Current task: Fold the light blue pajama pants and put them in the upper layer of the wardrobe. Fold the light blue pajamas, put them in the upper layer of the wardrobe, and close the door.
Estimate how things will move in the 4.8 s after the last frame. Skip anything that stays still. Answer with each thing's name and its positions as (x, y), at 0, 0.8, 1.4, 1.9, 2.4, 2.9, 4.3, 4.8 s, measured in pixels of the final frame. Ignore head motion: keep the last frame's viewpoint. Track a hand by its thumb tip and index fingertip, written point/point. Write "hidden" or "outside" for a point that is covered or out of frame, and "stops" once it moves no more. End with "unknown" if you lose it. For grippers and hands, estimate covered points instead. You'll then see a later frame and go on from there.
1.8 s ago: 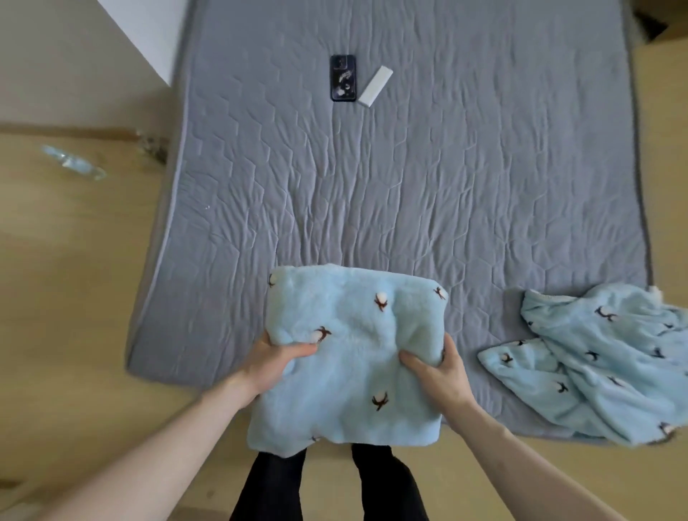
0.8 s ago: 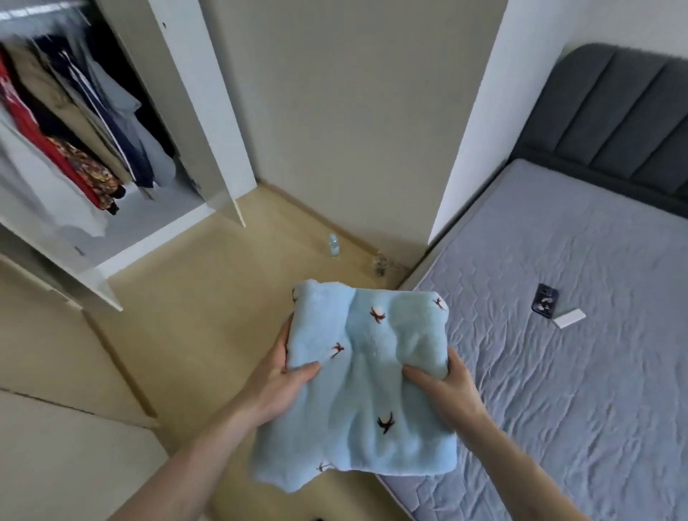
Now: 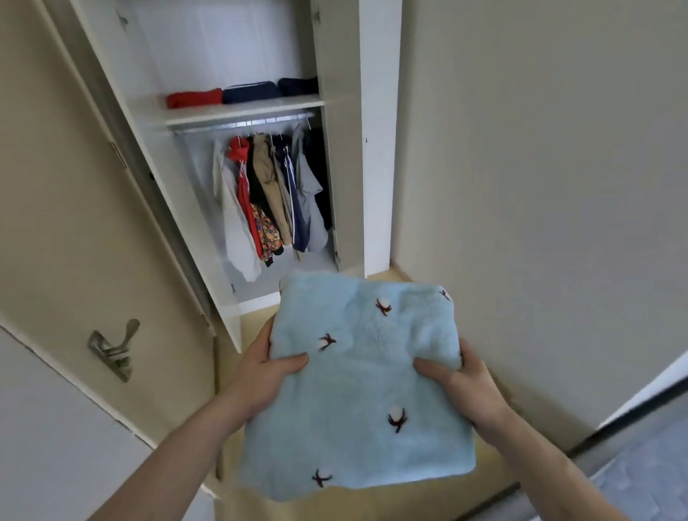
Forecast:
light blue pajama pants: (360, 381) (234, 171) (235, 125) (247, 97) (226, 79) (204, 79) stops
left hand: (307, 357)/(295, 313) (215, 176)/(204, 152) (217, 133)/(210, 114) (226, 103)/(218, 83) (207, 77)/(201, 65) (189, 73)/(175, 71) (222, 98)/(220, 93) (285, 146)/(288, 138)
right hand: (416, 362)/(427, 339) (287, 180)/(296, 169) (274, 131)/(279, 122) (273, 103)/(280, 98) (250, 81)/(256, 79) (227, 81)/(237, 71) (237, 99)/(237, 87) (301, 140)/(307, 130)

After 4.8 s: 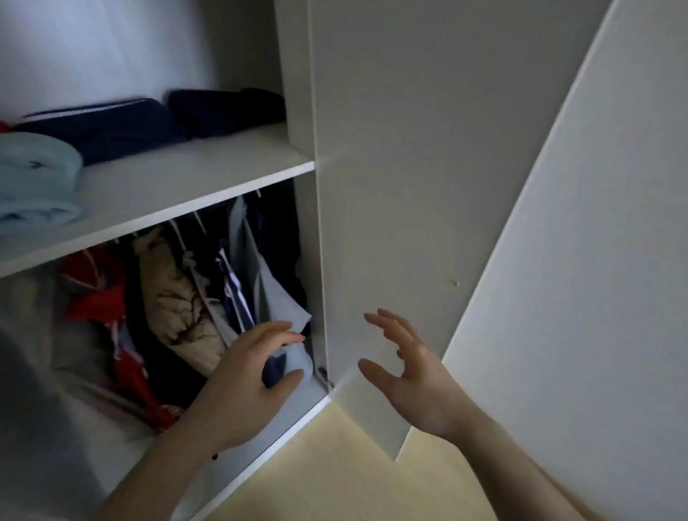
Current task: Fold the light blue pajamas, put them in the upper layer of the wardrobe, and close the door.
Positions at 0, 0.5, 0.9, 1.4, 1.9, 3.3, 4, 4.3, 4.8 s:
left hand: (301, 371)/(305, 341) outside outside unknown
right hand: (361, 359)/(366, 312) outside unknown

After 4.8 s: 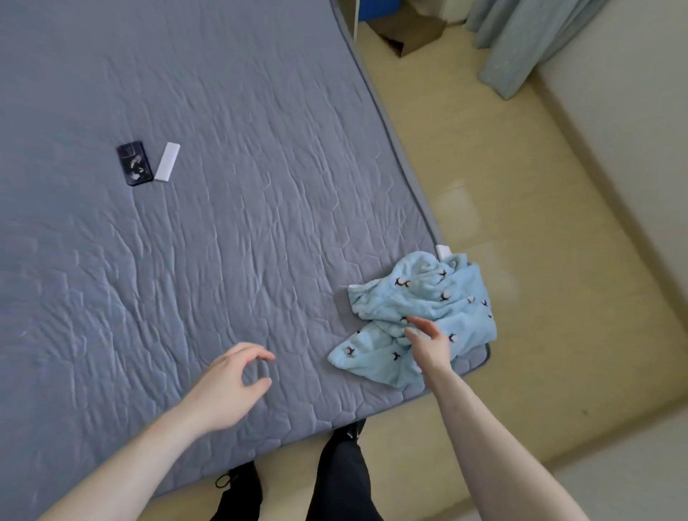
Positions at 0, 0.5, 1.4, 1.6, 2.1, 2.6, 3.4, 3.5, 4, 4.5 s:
light blue pajama top: (421, 314) (421, 317) (120, 357) (45, 396) outside outside outside outside outside (78, 421)
left hand: (266, 382)/(275, 364) (269, 362)/(275, 347) outside outside unknown
right hand: (404, 330)/(405, 320) (405, 341)/(415, 335) outside unknown

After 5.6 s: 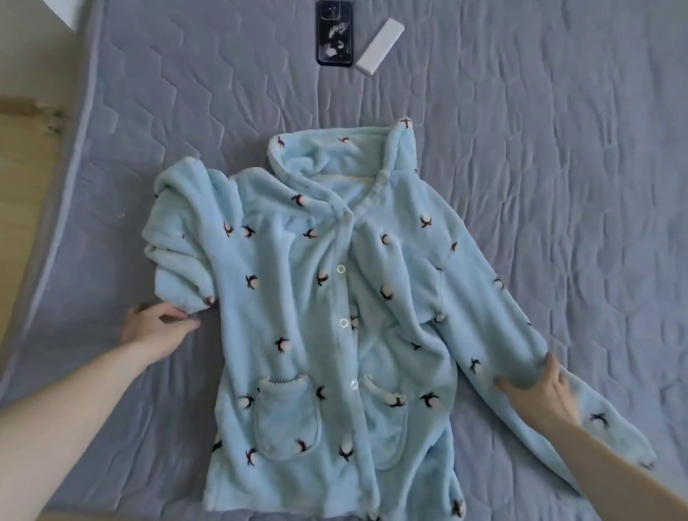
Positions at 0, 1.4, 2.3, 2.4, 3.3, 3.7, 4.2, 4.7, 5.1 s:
light blue pajama top: (339, 322) (353, 338) (341, 331) (341, 329) (341, 324) (341, 322) (342, 362) (339, 323) (339, 302)
left hand: (200, 321)/(188, 321) (290, 447)/(274, 440) (271, 458)/(289, 453) (281, 462)/(296, 455) (244, 461)/(206, 437) (260, 468)/(251, 464) outside/(202, 511) (219, 340)/(225, 342) (266, 342)/(236, 317)
right hand: (495, 377)/(550, 355) (487, 386)/(505, 362) (355, 519)/(321, 479) outside/(305, 493) (407, 466)/(441, 443) (404, 471)/(412, 467) outside/(455, 512) (441, 361)/(440, 363) (401, 344)/(435, 284)

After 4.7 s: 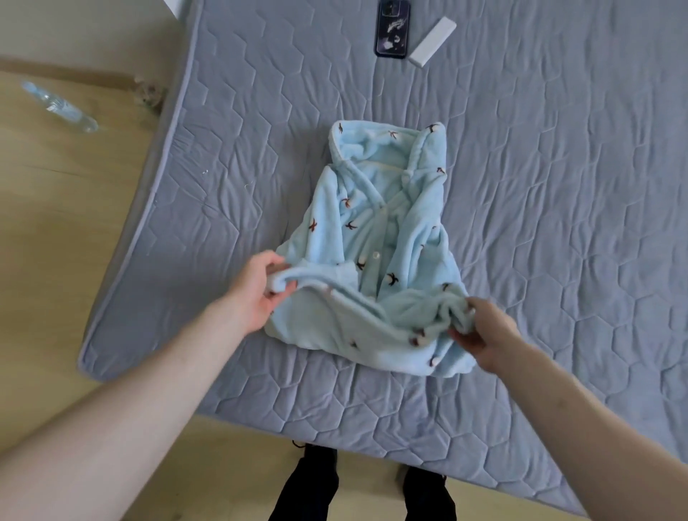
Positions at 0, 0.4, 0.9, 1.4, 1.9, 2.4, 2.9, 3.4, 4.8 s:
light blue pajama top: (374, 269) (374, 255) (374, 257) (371, 296) (371, 288) (371, 283) (365, 340) (371, 348) (366, 346)
left hand: (284, 261)/(289, 262) (315, 275)/(291, 255) (291, 274)/(295, 274) (269, 441)/(289, 440) (334, 182)/(318, 168) (346, 165)/(351, 159) (285, 311)/(295, 320) (349, 361)/(340, 315) (317, 280)/(306, 291)
right hand: (457, 302)/(456, 305) (425, 286)/(459, 242) (421, 295)/(442, 252) (423, 452)/(405, 422) (427, 200)/(455, 188) (437, 198)/(434, 176) (459, 323)/(429, 317) (390, 344)/(417, 304) (424, 300)/(434, 305)

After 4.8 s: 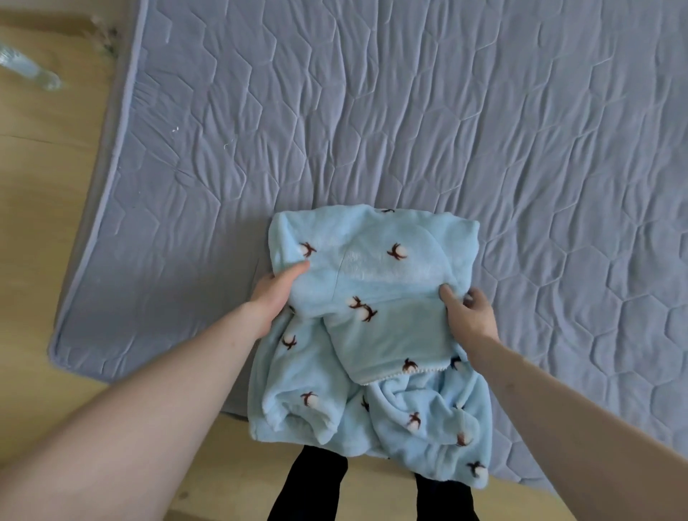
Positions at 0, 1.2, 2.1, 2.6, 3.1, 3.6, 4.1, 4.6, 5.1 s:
light blue pajama top: (373, 333) (375, 288) (372, 257) (377, 264) (378, 271) (379, 358) outside hidden hidden
left hand: (313, 262)/(302, 274) (252, 260)/(279, 248) (294, 186)/(273, 204) (275, 184)/(257, 207) (295, 227)/(291, 232) (150, 335)/(165, 351) unknown
right hand: (443, 283)/(453, 287) (507, 275)/(493, 270) (449, 212)/(472, 220) (468, 214)/(477, 235) (451, 229)/(470, 229) (516, 253)/(534, 243) unknown

